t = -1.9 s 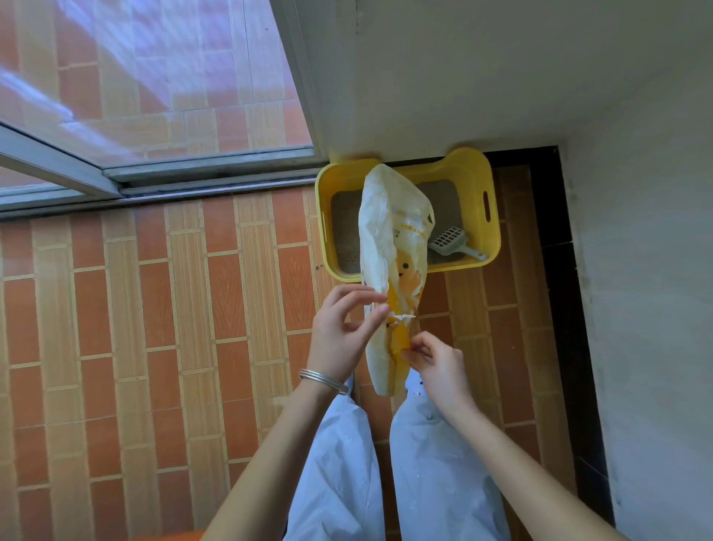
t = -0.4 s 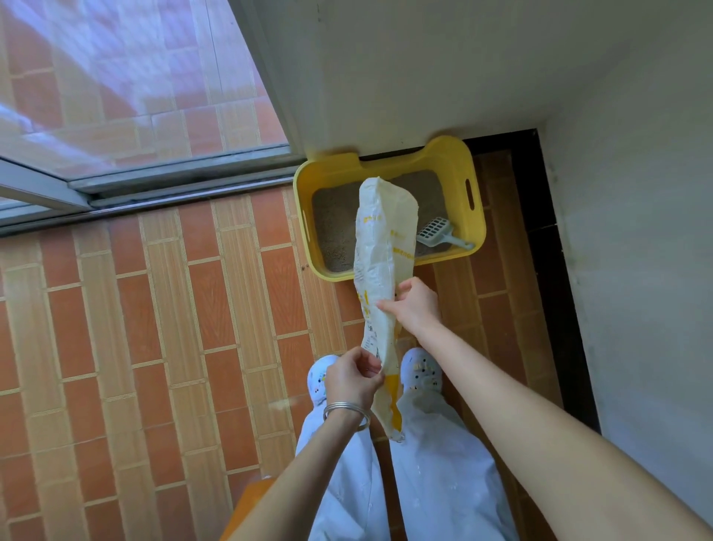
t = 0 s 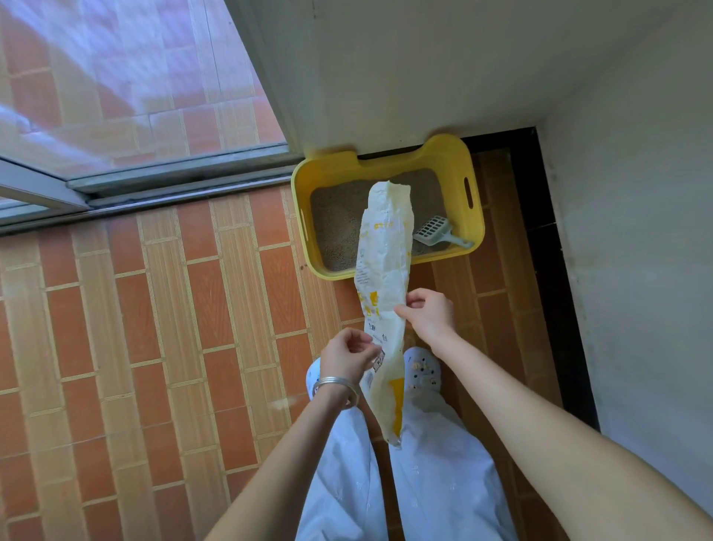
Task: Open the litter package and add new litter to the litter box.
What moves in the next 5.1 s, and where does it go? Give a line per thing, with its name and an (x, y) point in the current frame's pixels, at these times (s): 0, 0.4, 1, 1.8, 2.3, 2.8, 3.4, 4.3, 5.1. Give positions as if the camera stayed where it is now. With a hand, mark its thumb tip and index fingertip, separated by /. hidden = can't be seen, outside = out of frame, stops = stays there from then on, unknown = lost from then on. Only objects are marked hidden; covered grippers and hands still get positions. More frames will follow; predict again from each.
white and yellow litter bag: (383, 292) (382, 323) (369, 312) (369, 315) (370, 321) (372, 328) (383, 319) (378, 322) (521, 298)
left hand: (377, 350)/(371, 344) (399, 284)/(368, 274) (367, 328)/(367, 330) (362, 352)/(357, 345) (354, 305)/(343, 296) (365, 298)/(353, 295) (370, 327)/(369, 324) (380, 349)/(381, 340) (437, 271)/(435, 227)
right hand: (395, 308)/(398, 303) (385, 349)/(395, 346) (405, 280)/(404, 286) (402, 303)/(402, 291) (394, 337)/(405, 295) (392, 362)/(392, 319) (405, 328)/(405, 318) (385, 319)/(396, 328) (619, 245)/(634, 249)

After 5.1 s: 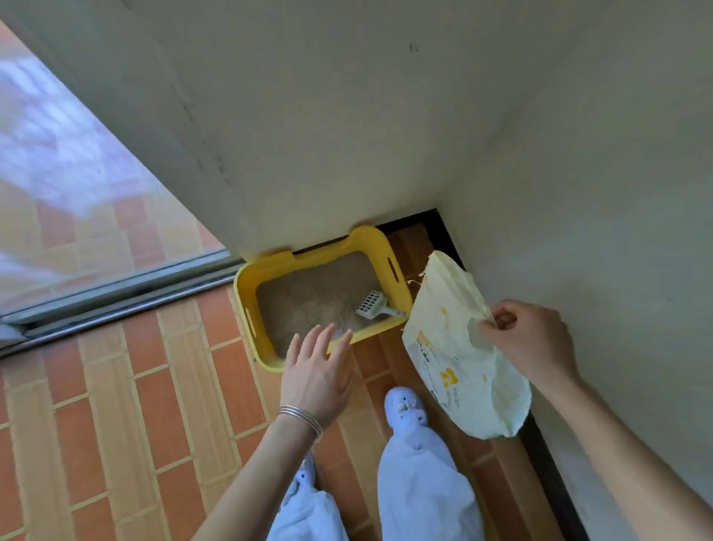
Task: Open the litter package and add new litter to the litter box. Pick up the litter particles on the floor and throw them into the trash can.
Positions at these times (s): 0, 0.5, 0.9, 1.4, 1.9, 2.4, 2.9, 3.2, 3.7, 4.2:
white and yellow litter bag: (462, 348) (453, 272) (439, 247) (452, 240) (469, 236) (469, 236) (469, 236) hidden hidden hidden
left hand: (356, 363)/(349, 325) (385, 310)/(373, 274) (389, 301)/(376, 273) (374, 300)/(355, 276) (297, 371)/(288, 353) (170, 442)/(164, 414) (226, 398)/(217, 381) (253, 389)/(244, 375) (256, 372)/(247, 362) (250, 373)/(243, 371)
right hand: (477, 325)/(487, 327) (479, 235)/(482, 238) (487, 207)/(489, 200) (441, 241)/(438, 205) (355, 332)/(344, 303) (233, 383)/(219, 354) (244, 396)/(234, 376) (261, 374)/(256, 357) (264, 366)/(252, 354) (263, 362)/(255, 353)

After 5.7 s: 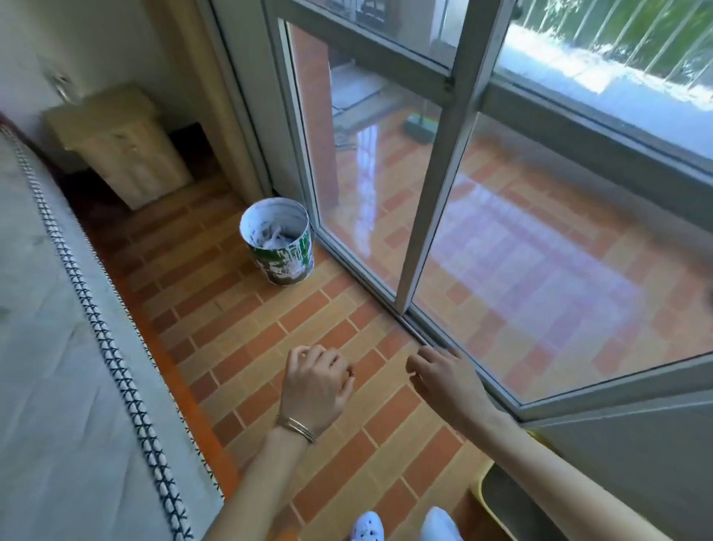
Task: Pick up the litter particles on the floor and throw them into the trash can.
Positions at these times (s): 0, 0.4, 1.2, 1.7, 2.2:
left hand: (350, 386)/(348, 377) (279, 339)/(275, 325) (198, 167)/(199, 169) (204, 119)/(206, 121) (222, 112)/(221, 114)
right hand: (416, 374)/(411, 369) (349, 299)/(350, 298) (242, 164)/(244, 166) (237, 111)/(240, 110) (248, 110)/(248, 110)

